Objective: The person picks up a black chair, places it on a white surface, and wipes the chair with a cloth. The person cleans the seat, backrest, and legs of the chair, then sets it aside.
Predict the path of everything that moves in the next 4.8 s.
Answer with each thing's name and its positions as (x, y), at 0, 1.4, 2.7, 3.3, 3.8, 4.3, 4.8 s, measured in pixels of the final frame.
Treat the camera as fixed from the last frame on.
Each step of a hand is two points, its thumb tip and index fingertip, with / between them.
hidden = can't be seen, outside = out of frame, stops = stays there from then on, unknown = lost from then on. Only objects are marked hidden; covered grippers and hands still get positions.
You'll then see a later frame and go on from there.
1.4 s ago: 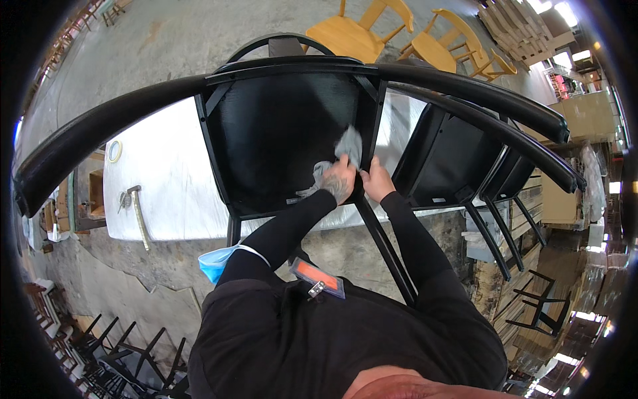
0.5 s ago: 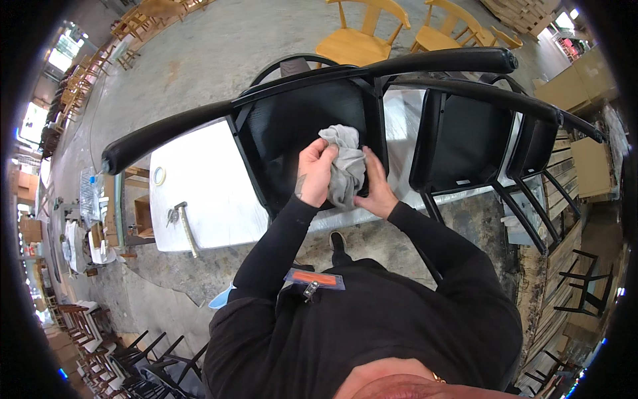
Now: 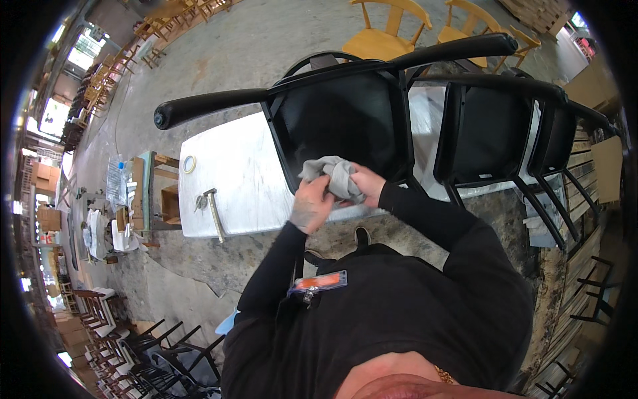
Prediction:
black wooden chair: (339, 125) (337, 129) (341, 133) (339, 137) (338, 137) (334, 143) (337, 143)
gray wiping cloth: (334, 176) (363, 107) (305, 155) (280, 308) (316, 216) (327, 225) (321, 183)
left hand: (329, 187)/(327, 173) (172, 91)/(183, 103) (159, 94)/(175, 103) (158, 88)/(174, 97) (175, 82)/(184, 88) stops
right hand: (343, 165)/(335, 159) (347, 121)/(348, 103) (304, 171)/(295, 161) (295, 294)/(280, 288) (327, 213)/(327, 202) (338, 218)/(338, 209) (333, 197)/(341, 189)

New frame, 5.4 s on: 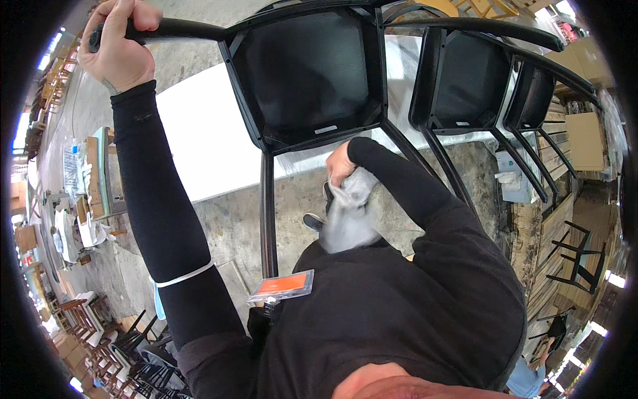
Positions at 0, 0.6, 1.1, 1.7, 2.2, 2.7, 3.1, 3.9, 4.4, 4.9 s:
black wooden chair: (305, 76) (300, 83) (295, 90) (260, 90) (239, 86) (227, 98) (233, 101) (235, 97) (234, 98) (237, 93)
gray wiping cloth: (349, 211) (388, 103) (309, 119) (291, 124) (299, 126) (335, 127) (325, 116) (339, 116) (332, 121) (334, 120)
left hand: (122, 7)/(132, 8) outside/(136, 6) outside/(135, 2) outside outside/(132, 0) outside outside outside stops
right hand: (329, 165)/(332, 161) (355, 120)/(360, 117) (320, 128)/(326, 124) (301, 145)/(302, 134) (296, 137)/(298, 119) (318, 122)/(312, 115) (296, 136)/(293, 132) (301, 136)/(297, 132) (293, 138)/(297, 136) (291, 139)/(295, 136)

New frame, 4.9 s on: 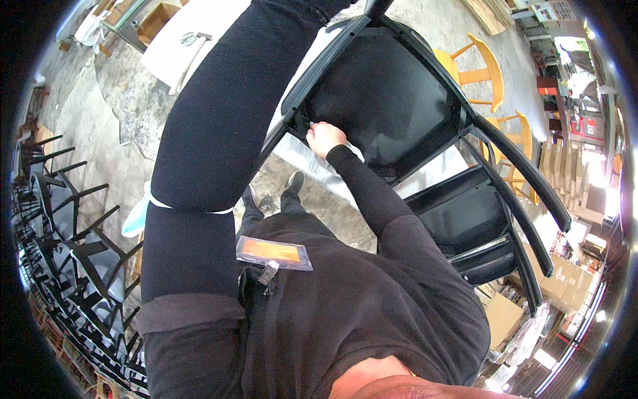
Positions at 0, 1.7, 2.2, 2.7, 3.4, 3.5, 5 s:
black wooden chair: (381, 100) (369, 102) (379, 102) (385, 101) (452, 123) (459, 127) (483, 75)
gray wiping cloth: (354, 153) (362, 151) (385, 167) (387, 167) (406, 87) (417, 71) (439, 90)
right hand: (311, 132)/(314, 132) (324, 133)/(326, 133) (356, 157)/(355, 156) (361, 163)/(361, 163) (419, 75)/(418, 73) (427, 66)/(428, 65) (463, 74)/(461, 80)

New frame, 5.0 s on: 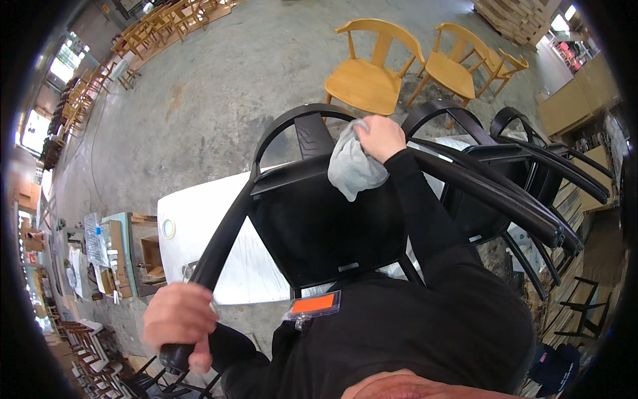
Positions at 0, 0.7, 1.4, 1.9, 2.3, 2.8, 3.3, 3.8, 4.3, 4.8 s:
black wooden chair: (329, 224) (284, 189) (289, 171) (282, 170) (278, 180) (310, 174) (315, 175) (310, 174) stops
gray wiping cloth: (354, 163) (307, 152) (308, 163) (289, 114) (235, 185) (350, 104) (338, 108) (318, 103) (362, 121) (363, 119)
left hand: (211, 355)/(192, 332) (242, 311)/(227, 294) (233, 271)/(230, 263) (222, 265)/(229, 262) (222, 267)/(228, 266) (225, 274)/(229, 265) (214, 261)/(216, 268) (219, 266)/(219, 267) (226, 271)/(229, 264) (226, 266)/(228, 261)
right hand: (353, 125)/(359, 125) (305, 158)/(310, 143) (330, 151)/(324, 142) (289, 117)/(290, 116) (249, 186)/(252, 182) (354, 114)/(355, 116) (342, 110)/(345, 111) (335, 122)/(323, 111) (362, 134)/(357, 116) (361, 137)/(361, 116)

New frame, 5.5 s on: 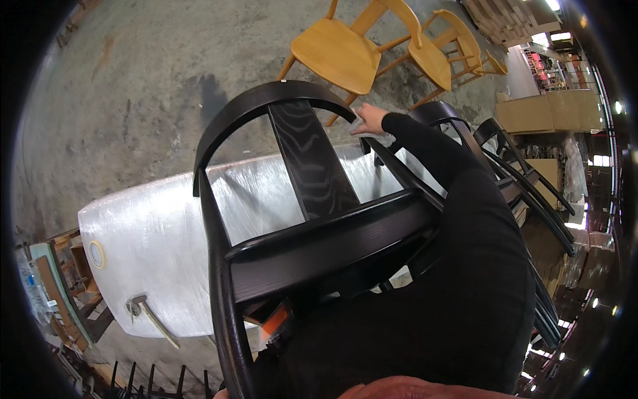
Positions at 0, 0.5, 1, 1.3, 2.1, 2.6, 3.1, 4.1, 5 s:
black wooden chair: (329, 249) (329, 250) (333, 256) (331, 256) (333, 251) (333, 244) (320, 250) (298, 254) (289, 252)
gray wiping cloth: (357, 118) (345, 107) (366, 149) (371, 156) (377, 148) (231, 116) (200, 149) (199, 150) (181, 180)
right hand: (347, 134)/(349, 109) (337, 131)/(347, 109) (357, 147)/(359, 125) (358, 156)/(362, 139) (367, 142)/(370, 128) (255, 121)/(229, 103) (232, 147)/(204, 142) (206, 141)/(211, 130) (190, 185)/(201, 169)

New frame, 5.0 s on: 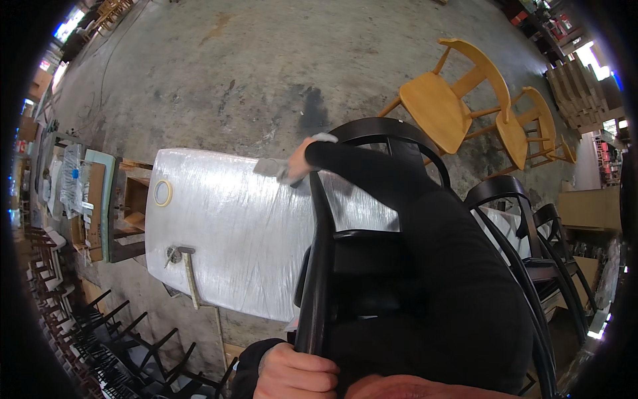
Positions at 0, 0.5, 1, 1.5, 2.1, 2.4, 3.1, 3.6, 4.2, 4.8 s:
black wooden chair: (364, 261) (369, 258) (379, 270) (363, 275) (388, 274) stops
gray wiping cloth: (284, 168) (357, 121) (420, 140) (506, 326) outside outside outside outside (430, 338) hidden
left hand: outside outside (333, 379)/(329, 372) (324, 345)/(308, 320) unknown
right hand: (293, 175)/(304, 167) (355, 122)/(363, 120) (414, 118)/(421, 118) (586, 284)/(578, 289) outside unknown

